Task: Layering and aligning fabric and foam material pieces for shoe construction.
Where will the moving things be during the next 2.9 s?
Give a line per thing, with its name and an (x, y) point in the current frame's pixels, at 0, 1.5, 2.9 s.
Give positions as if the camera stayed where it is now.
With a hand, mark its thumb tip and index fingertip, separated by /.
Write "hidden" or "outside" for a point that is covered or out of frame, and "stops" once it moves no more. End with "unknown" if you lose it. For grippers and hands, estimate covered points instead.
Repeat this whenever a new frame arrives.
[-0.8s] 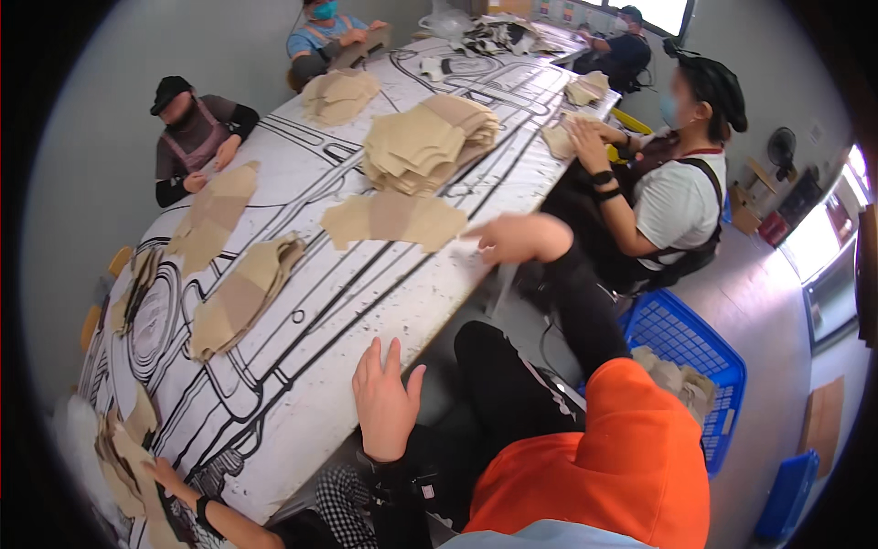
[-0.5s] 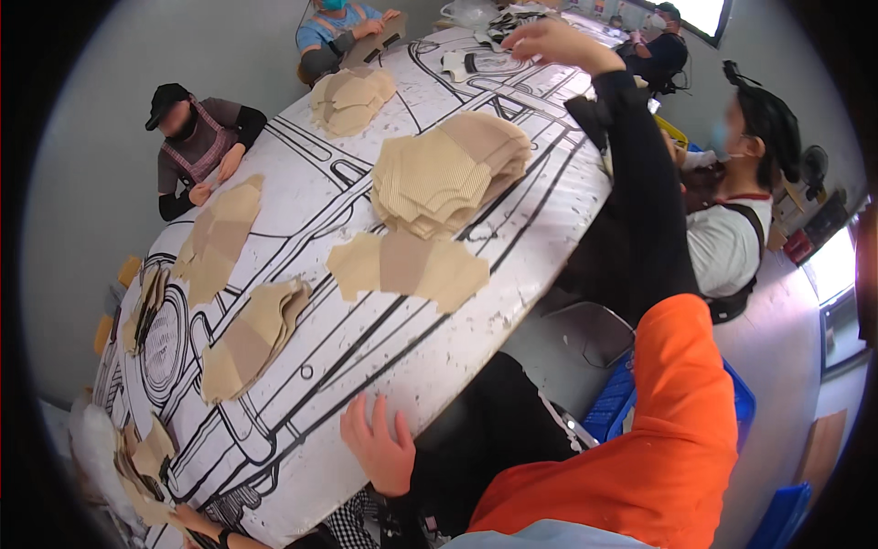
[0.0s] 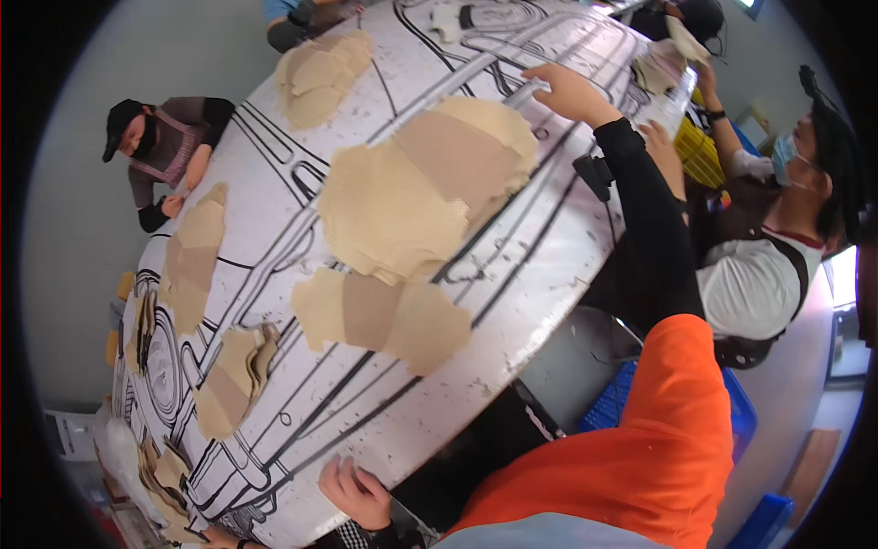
left hand: (359, 474)/(349, 462) (537, 484)/(537, 460) (332, 474)/(336, 464)
right hand: (534, 93)/(523, 74) (526, 206)/(514, 185) (522, 480)/(515, 453)

